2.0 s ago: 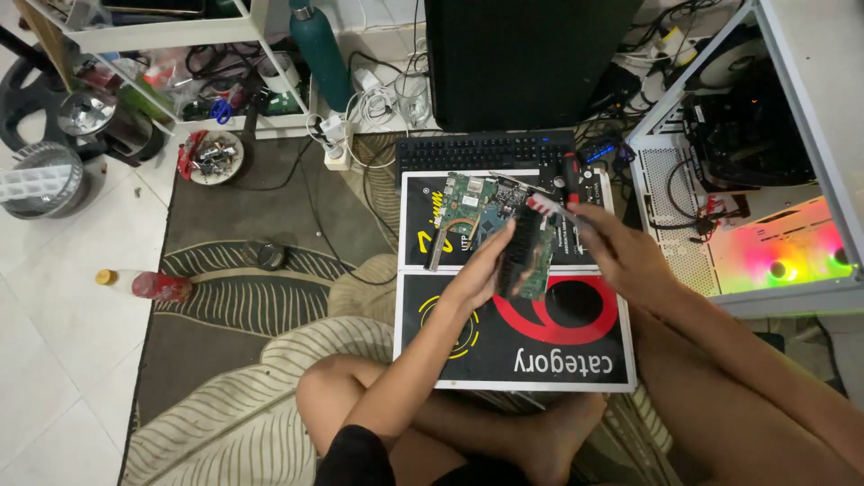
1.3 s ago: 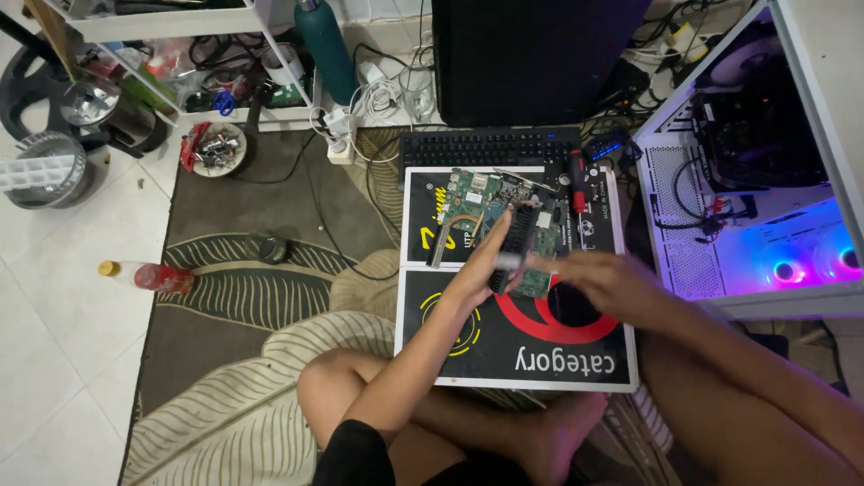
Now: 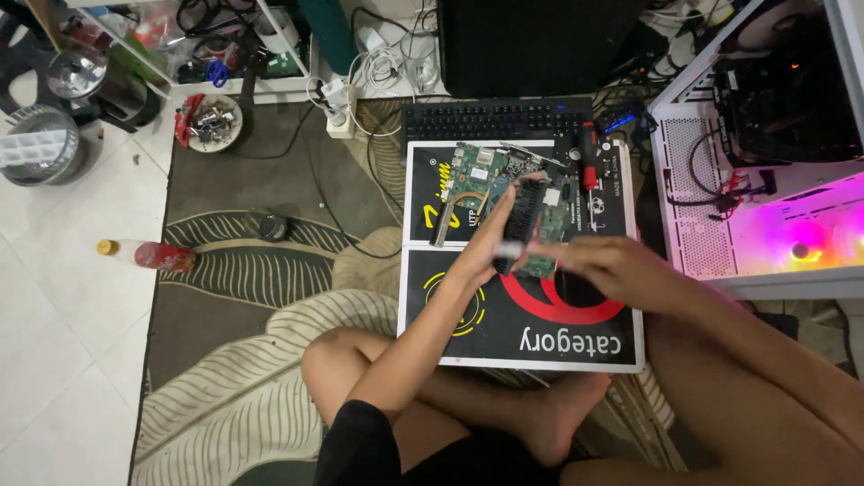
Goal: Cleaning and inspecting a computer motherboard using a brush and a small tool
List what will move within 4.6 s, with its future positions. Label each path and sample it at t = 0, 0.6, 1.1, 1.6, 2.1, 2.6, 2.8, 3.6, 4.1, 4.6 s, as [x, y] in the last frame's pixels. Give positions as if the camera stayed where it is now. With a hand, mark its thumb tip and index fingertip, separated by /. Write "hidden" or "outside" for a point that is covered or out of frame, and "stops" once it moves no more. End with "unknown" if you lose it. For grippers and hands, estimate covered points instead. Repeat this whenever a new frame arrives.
toothbrush with red and white bristles: [543, 251] [540, 270] [542, 258] [572, 209] [572, 205] [565, 208] [551, 237] [539, 271] [540, 270] [560, 229]
right hand: [570, 267]/[540, 252] [562, 276]/[557, 269] [569, 262]/[565, 264] [592, 231]/[589, 218] [599, 226]/[594, 215] [593, 225]/[587, 222] [578, 246]/[573, 243] [564, 275]/[561, 265] [565, 275]/[559, 265] [586, 238]/[581, 239]

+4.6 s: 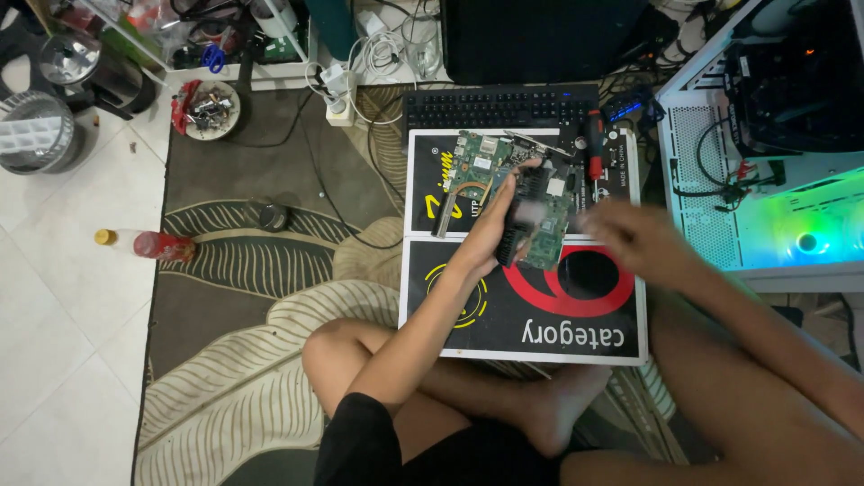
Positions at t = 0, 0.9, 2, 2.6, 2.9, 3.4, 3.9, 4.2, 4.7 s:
toothbrush with red and white bristles: [564, 219] [546, 253] [558, 229] [586, 187] [580, 186] [580, 184] [579, 194] [600, 182] [571, 208]
left hand: [511, 172]/[540, 160] [512, 177]/[539, 161] [522, 175]/[544, 153] [520, 175]/[547, 156] [519, 174]/[543, 158] [514, 175]/[542, 157] [511, 170]/[540, 162] [515, 186]/[530, 174] [509, 170]/[545, 179]
right hand: [591, 228]/[585, 229] [571, 261]/[567, 259] [592, 237]/[585, 237] [615, 200]/[604, 212] [611, 207]/[602, 207] [607, 202]/[601, 214] [611, 210]/[600, 209] [620, 194]/[606, 202] [599, 212]/[590, 223]

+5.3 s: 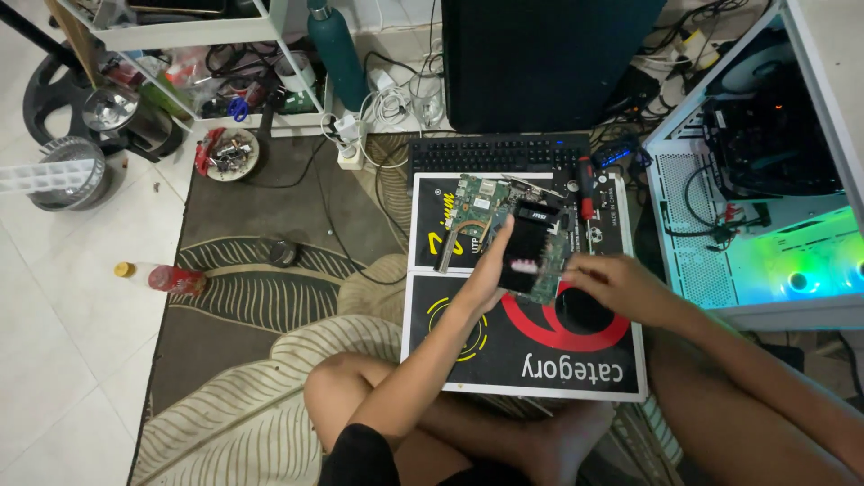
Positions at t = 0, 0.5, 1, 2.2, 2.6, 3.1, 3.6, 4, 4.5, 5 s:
toothbrush with red and white bristles: [555, 271] [557, 269] [566, 248] [564, 256] [558, 264] [566, 251] [577, 232] [556, 267] [554, 281] [562, 263]
left hand: [512, 209]/[538, 221] [505, 203]/[540, 225] [500, 205]/[537, 228] [514, 208]/[540, 214] [516, 205]/[538, 203] [514, 213]/[540, 228] [525, 208]/[536, 213] [519, 207]/[538, 208] [513, 209]/[533, 212] [515, 214]/[538, 221]
right hand: [571, 275]/[569, 287] [580, 275]/[574, 269] [588, 256]/[580, 252] [584, 260]/[577, 258] [582, 272]/[575, 268] [586, 259]/[582, 264] [597, 242]/[588, 249] [577, 272]/[571, 267] [574, 283]/[569, 289] [582, 269]/[571, 272]

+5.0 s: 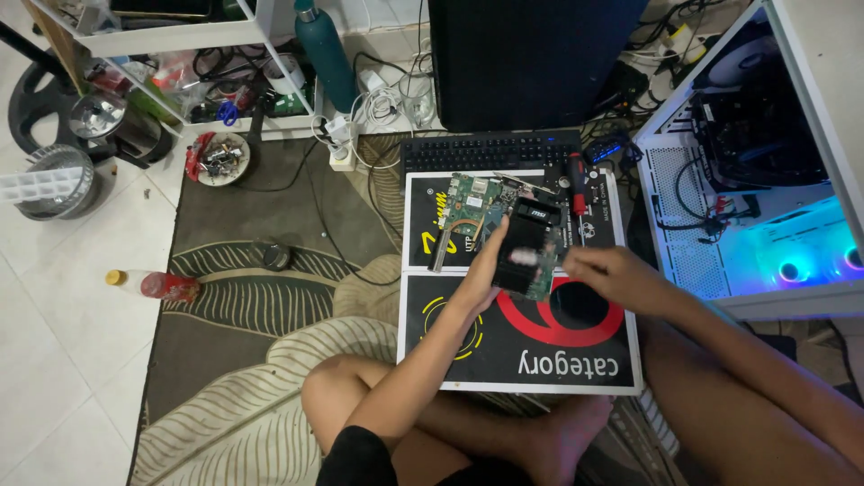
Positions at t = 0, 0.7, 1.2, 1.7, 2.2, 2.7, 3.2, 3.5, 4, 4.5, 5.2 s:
black finned heatsink: [525, 247] [515, 242] [512, 240] [512, 238] [511, 236] [510, 241] [512, 241] [515, 241] [511, 245] [515, 250] [519, 250]
toothbrush with red and white bristles: [553, 265] [547, 262] [549, 250] [555, 250] [562, 236] [548, 258] [551, 254] [560, 241] [571, 220] [566, 235] [549, 267]
left hand: [506, 217]/[529, 224] [493, 208]/[532, 223] [488, 202]/[535, 226] [492, 201]/[529, 221] [492, 206]/[522, 222] [485, 200]/[533, 217] [491, 202]/[525, 214] [497, 212]/[521, 221] [506, 207]/[517, 206] [502, 213]/[522, 224] [506, 212]/[526, 229]
right hand: [573, 270]/[562, 274] [571, 263]/[562, 262] [578, 254]/[578, 227] [580, 252]/[579, 229] [588, 238]/[585, 227] [576, 266]/[571, 262] [572, 262]/[568, 265] [585, 244]/[579, 269] [594, 240]/[588, 222] [590, 258]/[583, 244] [578, 276]/[571, 272]

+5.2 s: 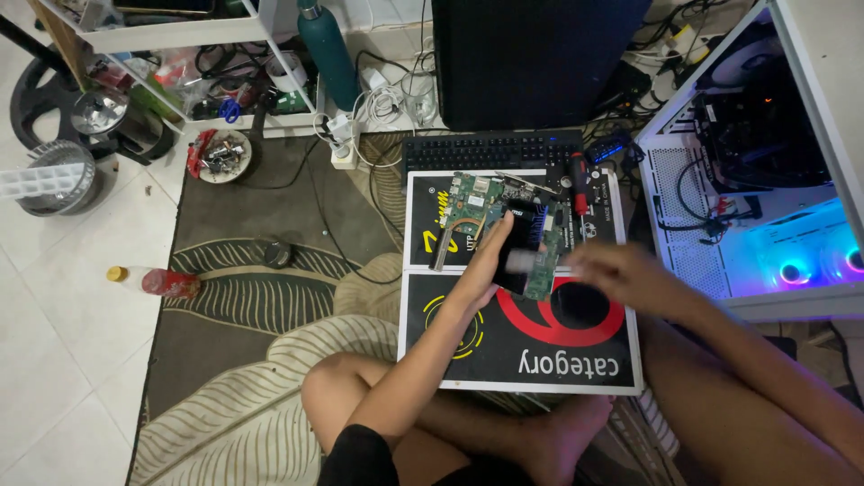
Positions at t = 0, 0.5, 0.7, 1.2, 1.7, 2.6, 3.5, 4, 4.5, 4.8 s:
black finned heatsink: [521, 247] [522, 246] [516, 241] [511, 257] [512, 254] [520, 256] [533, 254] [543, 258] stops
toothbrush with red and white bristles: [551, 265] [593, 202] [579, 218] [563, 241] [559, 246] [548, 268] [578, 257] [594, 230] [599, 220] [599, 228]
left hand: [508, 209]/[528, 226] [524, 199]/[523, 206] [493, 209]/[534, 212] [496, 206]/[541, 235] [502, 212]/[532, 230] [513, 214]/[539, 208] [548, 283]/[545, 233] [551, 292]/[551, 242] stops
right hand: [581, 274]/[573, 270] [610, 224]/[604, 212] [597, 238]/[594, 227] [587, 256]/[577, 243] [586, 258]/[574, 249] [570, 276]/[561, 264] [583, 252]/[592, 269] [606, 230]/[603, 242] [608, 227]/[607, 234] [604, 232]/[605, 241]

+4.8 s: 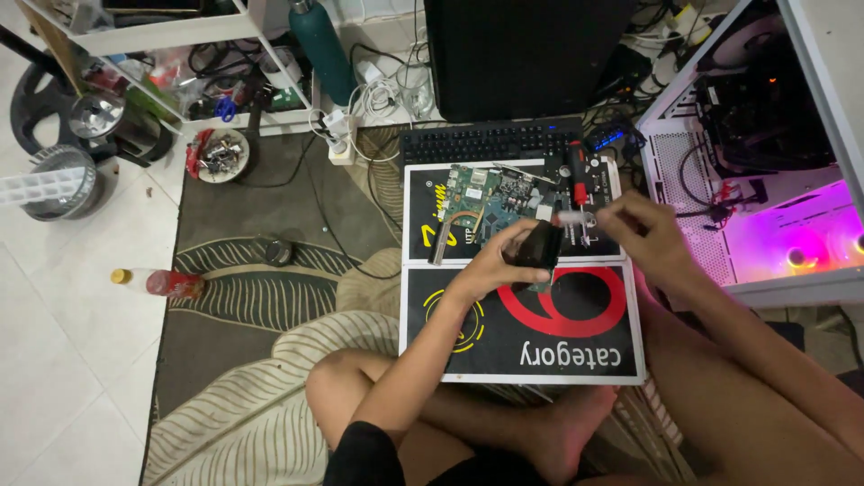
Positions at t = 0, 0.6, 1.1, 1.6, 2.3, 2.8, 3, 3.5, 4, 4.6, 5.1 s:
black finned heatsink: [539, 250] [536, 248] [534, 255] [519, 244] stops
toothbrush with red and white bristles: [594, 216] [580, 238] [603, 200] [591, 198] [561, 225] [567, 217] [545, 262] [544, 266] [541, 277] [561, 228] [553, 248]
left hand: [547, 281]/[548, 231] [546, 282]/[548, 233] [548, 250]/[553, 216] [494, 188]/[544, 215] [500, 194]/[524, 203] [501, 203]/[521, 194] stops
right hand: [599, 220]/[600, 230] [589, 233]/[589, 246] [614, 205]/[613, 213] [603, 210]/[593, 207] [579, 238]/[576, 231] [586, 232]/[576, 232] [565, 267]/[556, 265] [563, 274]/[554, 272] [560, 281]/[552, 280] [579, 242]/[572, 239] [576, 257]/[567, 243]

